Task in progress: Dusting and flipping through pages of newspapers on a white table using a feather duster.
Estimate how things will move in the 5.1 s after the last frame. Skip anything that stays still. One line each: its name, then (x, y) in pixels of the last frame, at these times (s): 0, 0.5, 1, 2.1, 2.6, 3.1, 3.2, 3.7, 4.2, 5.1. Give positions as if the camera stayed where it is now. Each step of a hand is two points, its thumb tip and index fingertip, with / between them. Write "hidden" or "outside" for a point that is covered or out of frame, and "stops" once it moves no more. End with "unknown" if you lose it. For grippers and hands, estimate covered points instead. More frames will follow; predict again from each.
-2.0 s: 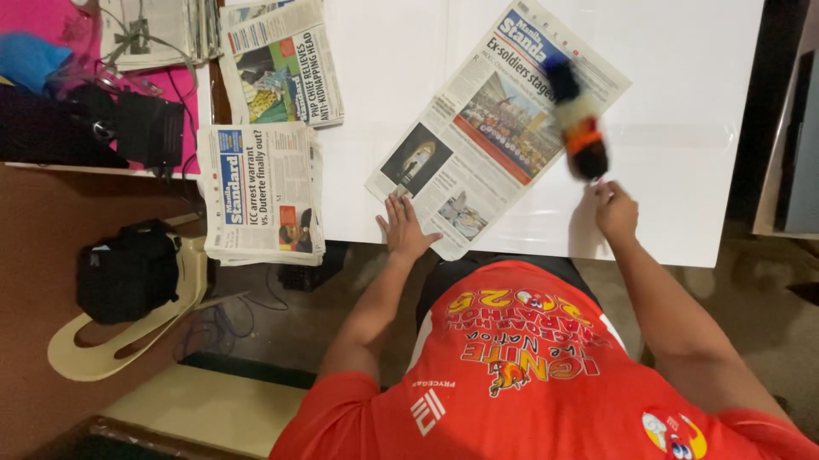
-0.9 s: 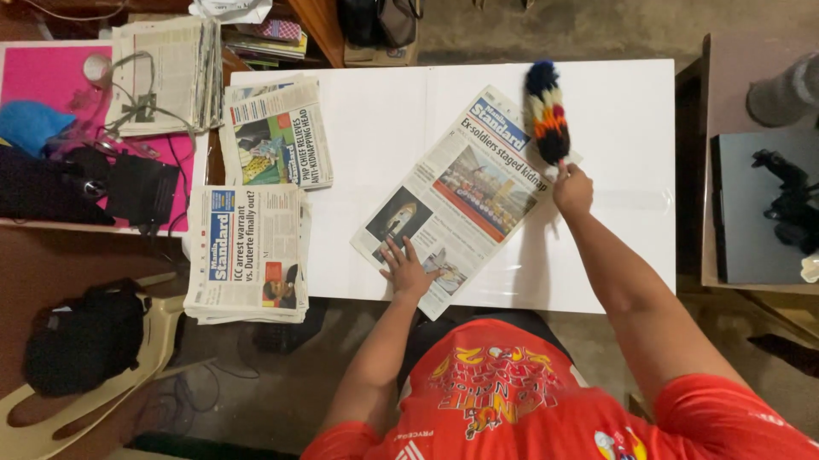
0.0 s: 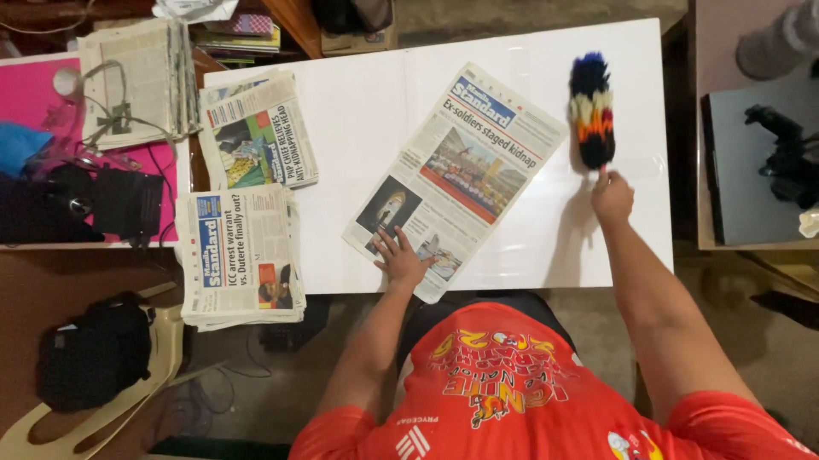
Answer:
multicolored feather duster: (594, 128) (460, 244) (463, 234) (372, 233) (350, 279) (510, 257) (499, 259) (433, 262) (543, 162) (631, 153)
newspaper with "Ex-soldiers staged kidnap" front page: (456, 180) (456, 177) (456, 172) (413, 198) (420, 185) (438, 185) (440, 181) (451, 181) (445, 189) (479, 155)
left hand: (440, 259)/(394, 226) (406, 258)/(410, 241) (455, 201)/(447, 177) (394, 261)/(383, 238) (434, 238)/(412, 203) (432, 254)/(428, 226) (427, 251)/(420, 228) (370, 264)/(373, 266) (374, 271)/(364, 253) (500, 277)/(506, 242)
right hand: (602, 172)/(602, 175) (507, 264)/(509, 264) (500, 265)/(502, 264) (429, 270)/(416, 250) (426, 298)/(404, 280) (557, 296)/(558, 292) (553, 294)/(554, 289) (495, 278)/(493, 287) (564, 222)/(548, 218) (550, 224)/(561, 208)

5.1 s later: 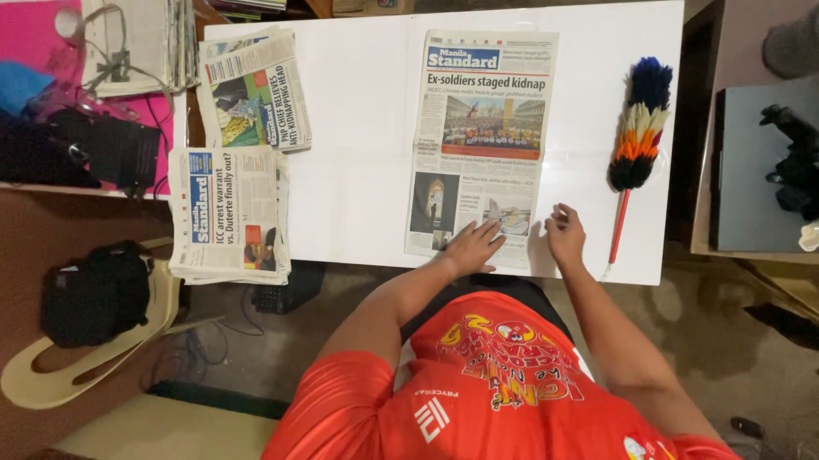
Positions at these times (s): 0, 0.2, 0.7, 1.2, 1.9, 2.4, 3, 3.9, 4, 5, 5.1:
left hand: (492, 270)/(502, 235) (488, 268)/(506, 247) (490, 258)/(490, 252) (493, 231)/(495, 226) (485, 210)/(480, 201) (486, 199)/(481, 203) (493, 204)/(492, 199) (499, 206)/(494, 206) (499, 209)/(494, 203) (337, 195)/(331, 197) (335, 200)/(330, 202)
right hand: (548, 219)/(561, 204) (521, 215)/(532, 206) (538, 214)/(535, 215) (548, 204)/(528, 215) (544, 205)/(530, 213) (542, 201)/(530, 212) (533, 198)/(524, 209) (530, 197)/(524, 210) (531, 198)/(526, 211) (571, 205)/(578, 202) (570, 207)/(580, 202)

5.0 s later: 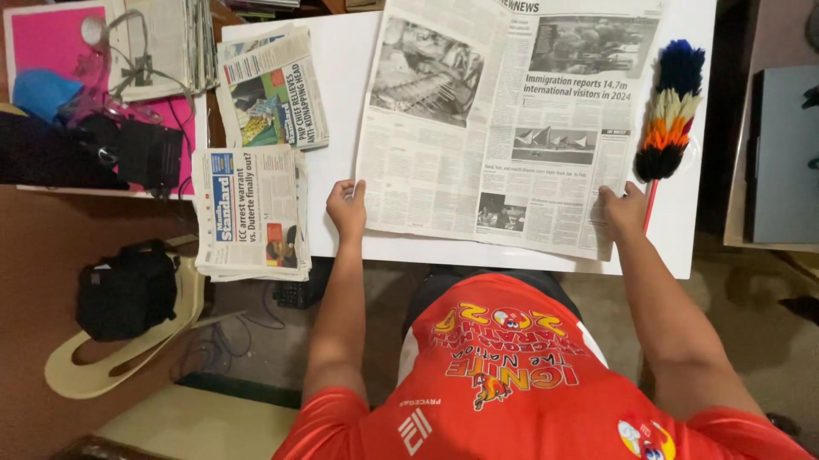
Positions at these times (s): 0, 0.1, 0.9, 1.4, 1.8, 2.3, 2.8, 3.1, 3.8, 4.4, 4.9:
multicolored feather duster: (665, 134) (665, 134) (665, 134) (665, 134) (665, 134) (665, 134) (665, 134) (665, 134) (665, 134) (569, 174) (453, 200)
left hand: (362, 182)/(356, 184) (359, 187)/(354, 190) (464, 163)/(452, 130) (502, 141)/(482, 106) (511, 85)/(492, 48) (517, 51)/(499, 17) (520, 47)/(497, 9) (522, 146)/(504, 106) (497, 223)/(474, 192) (476, 261)/(473, 233) (383, 270)/(385, 264)
right hand: (602, 187)/(610, 184) (602, 189)/(612, 184) (586, 190)/(616, 160) (555, 215)/(578, 176) (555, 218)/(578, 178) (556, 216)/(578, 178) (556, 218)/(578, 180) (555, 218)/(579, 180) (591, 200)/(609, 199) (506, 220)/(504, 216) (402, 253)/(408, 255)

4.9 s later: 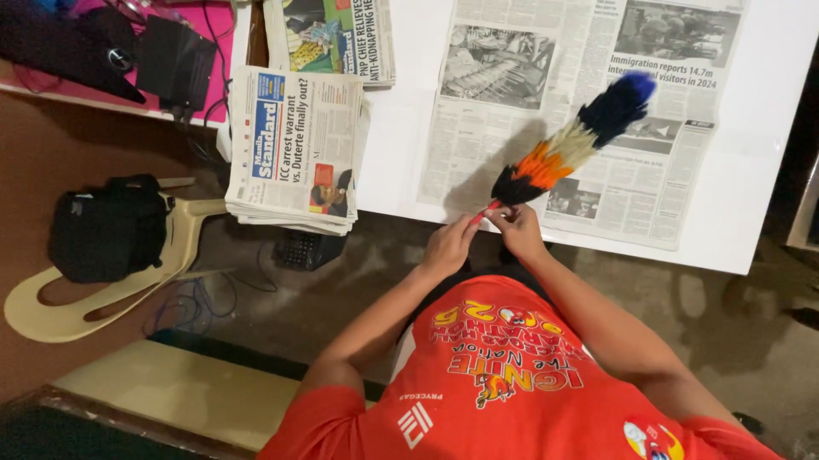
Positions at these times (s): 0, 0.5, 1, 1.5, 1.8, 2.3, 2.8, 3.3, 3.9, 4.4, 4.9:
multicolored feather duster: (543, 166) (487, 210) (434, 170) (485, 129) (500, 126) (545, 78) (547, 25) (478, 8) (536, 52) (460, 54) (424, 121)
left hand: (475, 226)/(475, 221) (439, 260)/(439, 250) (429, 244)/(427, 237) (461, 207)/(461, 192) (471, 193)/(470, 185) (494, 131)/(495, 125) (500, 76)/(499, 76) (483, 78)/(483, 79) (502, 129)/(502, 127) (466, 142)/(465, 136) (442, 193)/(436, 186)
right hand: (488, 213)/(490, 216) (525, 220)/(529, 202) (534, 217)/(527, 185) (533, 215)/(528, 186) (555, 208)/(557, 174) (560, 205)/(559, 171) (560, 205)/(561, 166) (566, 205)/(567, 168) stops

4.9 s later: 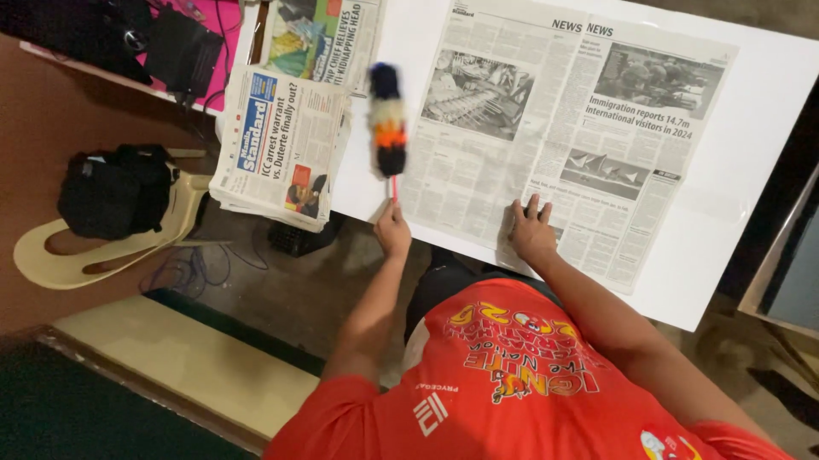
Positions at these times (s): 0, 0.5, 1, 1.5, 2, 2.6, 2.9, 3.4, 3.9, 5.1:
multicolored feather duster: (389, 135) (436, 163) (419, 170) (587, 175) (537, 259) (572, 215) (692, 205) (743, 144) (743, 49) (658, 133)
left hand: (393, 205)/(391, 198) (410, 230)/(408, 222) (408, 249)/(407, 241) (532, 248)/(541, 231) (511, 254)/(525, 241) (520, 257)/(534, 240) (524, 264)/(527, 247) (542, 266)/(535, 248) (558, 255)/(540, 242) (535, 265)/(532, 245)
right hand: (511, 238)/(519, 200) (512, 237)/(519, 201) (510, 234)/(516, 202) (571, 228)/(565, 228) (531, 309)/(536, 302) (575, 270)/(577, 262) (658, 252)/(663, 248) (720, 199)/(722, 193) (735, 106)/(729, 102) (665, 190)/(658, 190)

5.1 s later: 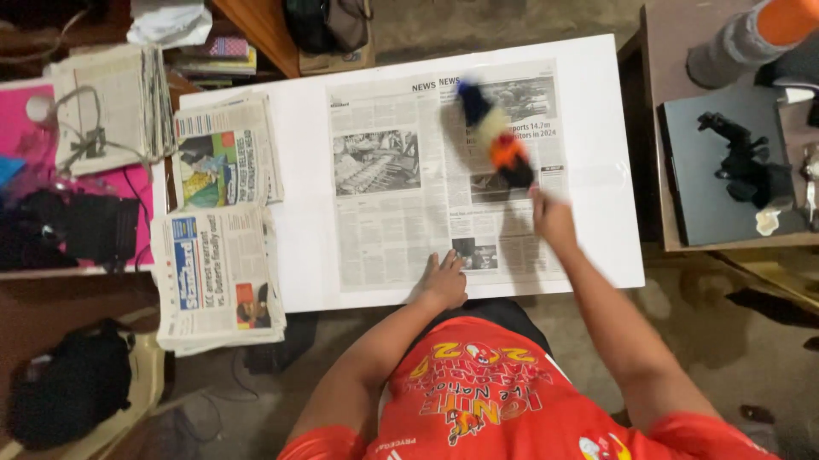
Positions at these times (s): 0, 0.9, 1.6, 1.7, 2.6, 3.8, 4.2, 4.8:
multicolored feather duster: (507, 151) (557, 276) (540, 266) (547, 251) (574, 187) (554, 78) (608, 78) (604, 158)
left hand: (465, 296)/(457, 279) (449, 284)/(459, 262) (427, 296)/(450, 264) (429, 296)/(449, 264) (458, 301)/(469, 256) (486, 292)/(473, 262) (484, 296)/(474, 265) (473, 298)/(472, 263)
right hand: (534, 193)/(533, 194) (546, 324)/(549, 318) (530, 309)/(538, 304) (536, 291)/(542, 287) (570, 237)/(575, 230) (570, 137)/(566, 120) (619, 130)/(620, 110) (600, 220)/(603, 201)

